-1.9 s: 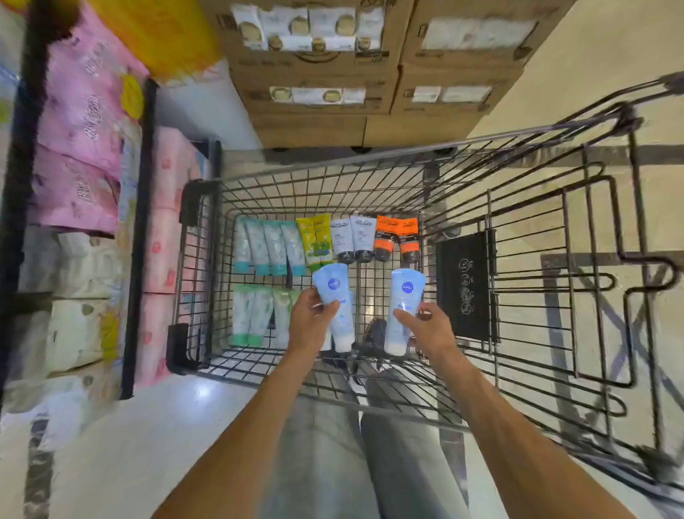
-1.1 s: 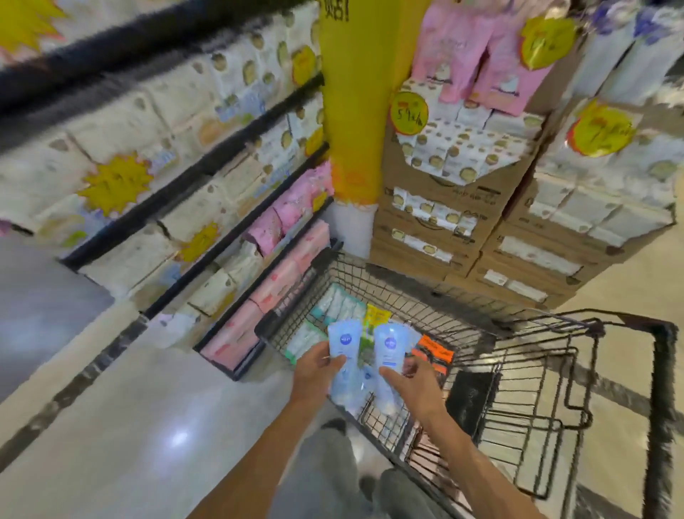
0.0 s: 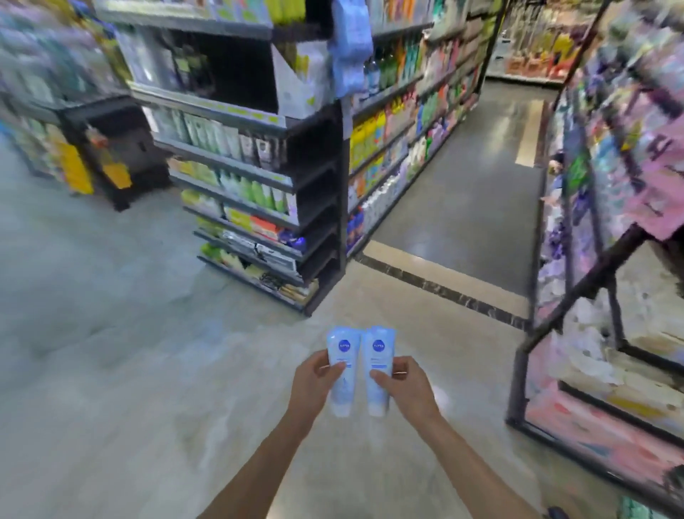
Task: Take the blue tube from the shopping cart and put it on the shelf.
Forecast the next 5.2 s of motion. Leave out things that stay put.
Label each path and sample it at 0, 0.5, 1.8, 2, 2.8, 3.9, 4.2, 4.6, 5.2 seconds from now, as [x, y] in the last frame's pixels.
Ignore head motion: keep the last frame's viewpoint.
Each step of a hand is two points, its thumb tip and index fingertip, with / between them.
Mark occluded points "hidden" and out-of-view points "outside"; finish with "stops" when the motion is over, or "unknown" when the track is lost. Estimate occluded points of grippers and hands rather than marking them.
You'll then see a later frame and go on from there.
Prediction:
blue Nivea tube: [378, 368] [185, 281] [93, 85] [93, 65] [148, 43] [173, 49] [169, 47] [120, 19] [120, 19]
blue Nivea tube: [343, 369] [178, 302] [117, 114] [119, 96] [151, 69] [151, 72] [147, 68] [149, 59] [170, 48]
left hand: [343, 367]/[342, 360] [194, 308]/[191, 302] [142, 131]/[140, 126] [145, 113]/[144, 108] [170, 83]/[171, 79] [173, 90]/[175, 86] [169, 86]/[171, 81] [170, 74]/[173, 71] [170, 83]/[173, 77]
right hand: [374, 376]/[386, 372] [228, 308]/[235, 300] [158, 130]/[172, 133] [161, 108]/[176, 112] [198, 75]/[207, 73] [217, 83]/[227, 81] [211, 82]/[228, 78] [181, 85]/[186, 81] [194, 73]/[200, 69]

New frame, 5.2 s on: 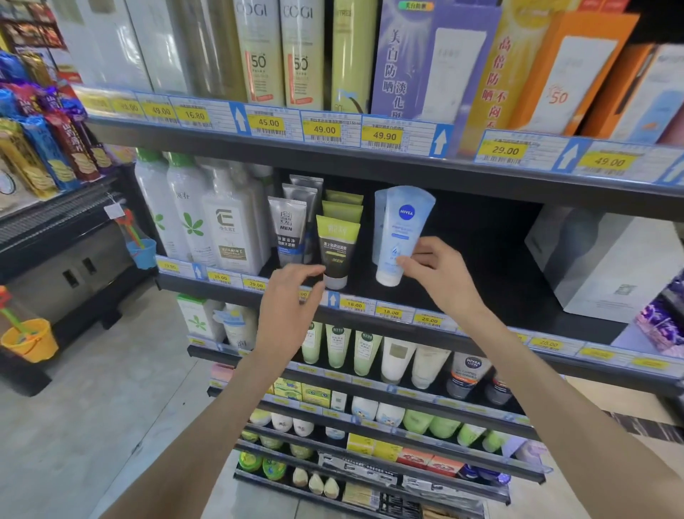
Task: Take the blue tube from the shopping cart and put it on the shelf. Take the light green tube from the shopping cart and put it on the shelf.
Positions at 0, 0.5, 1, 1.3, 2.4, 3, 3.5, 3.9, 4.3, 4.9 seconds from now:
blue Nivea tube: [401, 234] [390, 247] [386, 237] [387, 239] [422, 278] hidden hidden hidden hidden hidden
left hand: [320, 283]/[323, 266] [317, 309]/[316, 285] [314, 314]/[313, 289] [318, 314]/[313, 285] outside outside unknown
right hand: [399, 259]/[405, 247] [384, 273]/[397, 255] [381, 263]/[392, 250] [380, 270]/[398, 258] outside outside unknown

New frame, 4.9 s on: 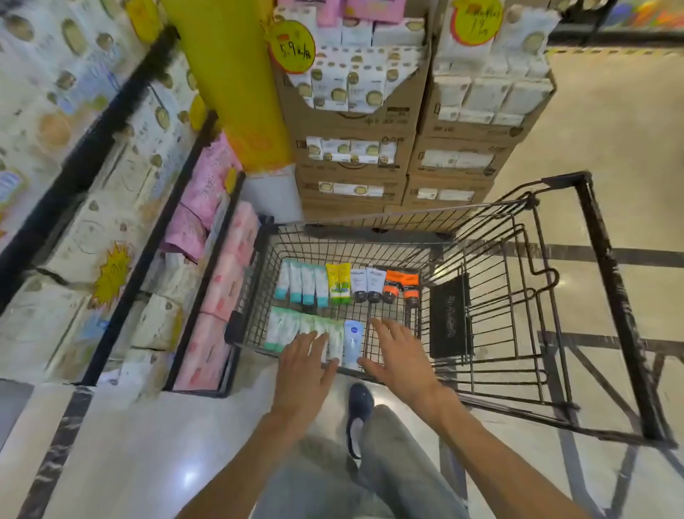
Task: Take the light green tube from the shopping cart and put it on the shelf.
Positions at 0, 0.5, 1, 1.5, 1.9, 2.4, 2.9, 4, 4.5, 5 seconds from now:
blue Nivea tube: [353, 344] [353, 344] [353, 344] [353, 344] [358, 345] [355, 332] [347, 294] outside hidden hidden
light green tube: [336, 340] [336, 340] [336, 340] [332, 335] [310, 333] [316, 330] [292, 303] outside outside hidden
left hand: [334, 356]/[324, 337] [339, 327]/[333, 317] [341, 346]/[329, 338] [333, 328]/[329, 327] [311, 327]/[307, 324] [312, 324]/[310, 317] [287, 296]/[285, 288] outside unknown
right hand: [359, 359]/[375, 319] [358, 336]/[370, 316] [368, 347]/[380, 333] [366, 350]/[377, 345] [354, 348]/[365, 353] [348, 337]/[356, 343] [342, 300]/[351, 302] outside unknown

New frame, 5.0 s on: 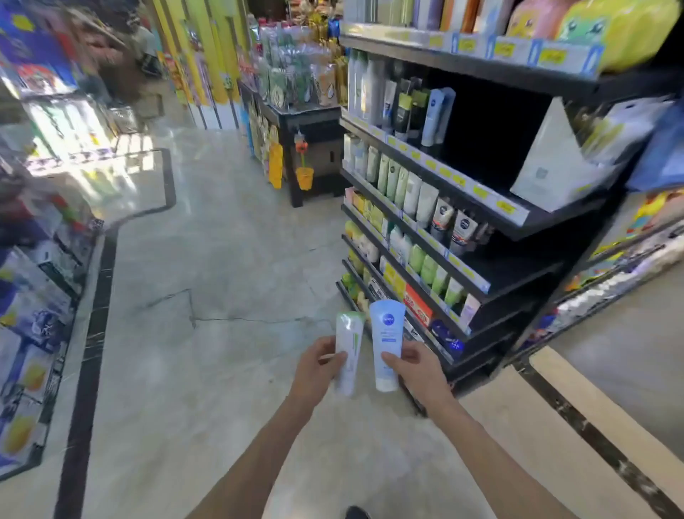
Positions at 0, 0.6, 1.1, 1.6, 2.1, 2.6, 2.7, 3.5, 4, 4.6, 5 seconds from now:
blue Nivea tube: [387, 342] [368, 226] [376, 159] [418, 112] [420, 123] stops
light green tube: [347, 352] [339, 226] [355, 163] [375, 122] [381, 122] [380, 118] [382, 116] [422, 104] [439, 124] [453, 125] [459, 124]
left hand: [343, 355]/[343, 345] [334, 230]/[335, 223] [352, 164]/[356, 159] [373, 124]/[376, 117] [380, 125]/[383, 119] [379, 122]/[383, 114] [380, 119]/[385, 112] [393, 122]/[399, 117] [389, 144]/[395, 137] stops
right hand: [384, 358]/[392, 354] [363, 233]/[373, 234] [369, 161]/[380, 166] [407, 115]/[421, 117] [410, 129]/[424, 126] [409, 130]/[425, 127] [411, 124]/[427, 122] [435, 97]/[441, 95] [448, 125]/[453, 119] [449, 135]/[460, 132] [455, 134]/[465, 132]

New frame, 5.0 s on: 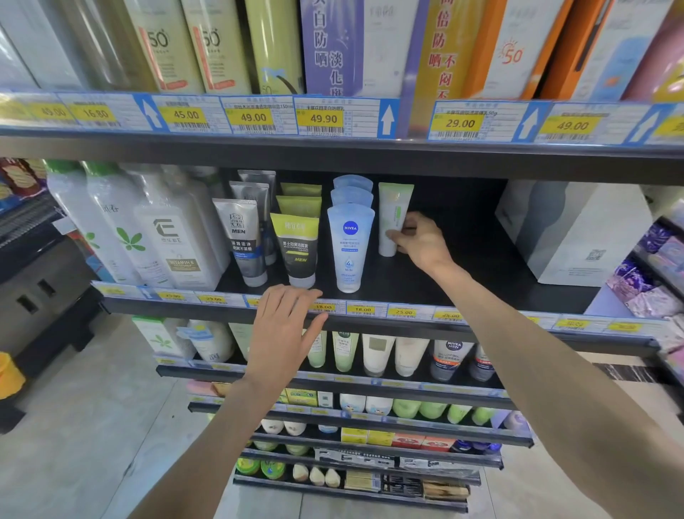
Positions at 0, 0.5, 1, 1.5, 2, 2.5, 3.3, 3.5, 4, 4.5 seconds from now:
left hand: [320, 312]/[313, 294] [320, 313]/[314, 292] [395, 369]/[384, 324] outside outside unknown
right hand: [389, 234]/[396, 223] [391, 241]/[404, 227] [476, 348]/[503, 296] outside outside unknown

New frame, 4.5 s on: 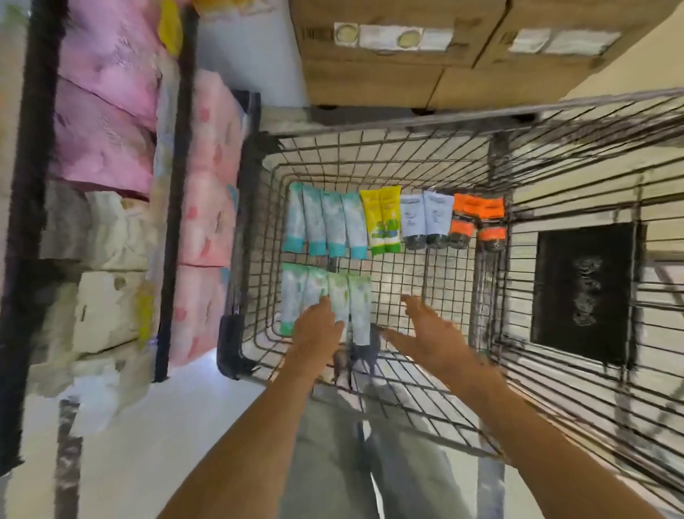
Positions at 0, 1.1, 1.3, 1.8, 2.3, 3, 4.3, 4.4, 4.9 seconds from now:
light green tube: [360, 308] [366, 308] [367, 309] [386, 302] [254, 450] outside hidden hidden hidden
light green tube: [339, 299] [305, 300] [308, 302] [301, 295] [183, 495] outside hidden hidden hidden
left hand: [341, 320]/[329, 304] [308, 309]/[293, 299] [309, 307]/[294, 296] [304, 314]/[292, 297] outside outside unknown
right hand: [384, 332]/[403, 295] [361, 313]/[379, 314] [359, 318]/[372, 316] [375, 319]/[393, 310] [262, 478]/[284, 485] outside unknown

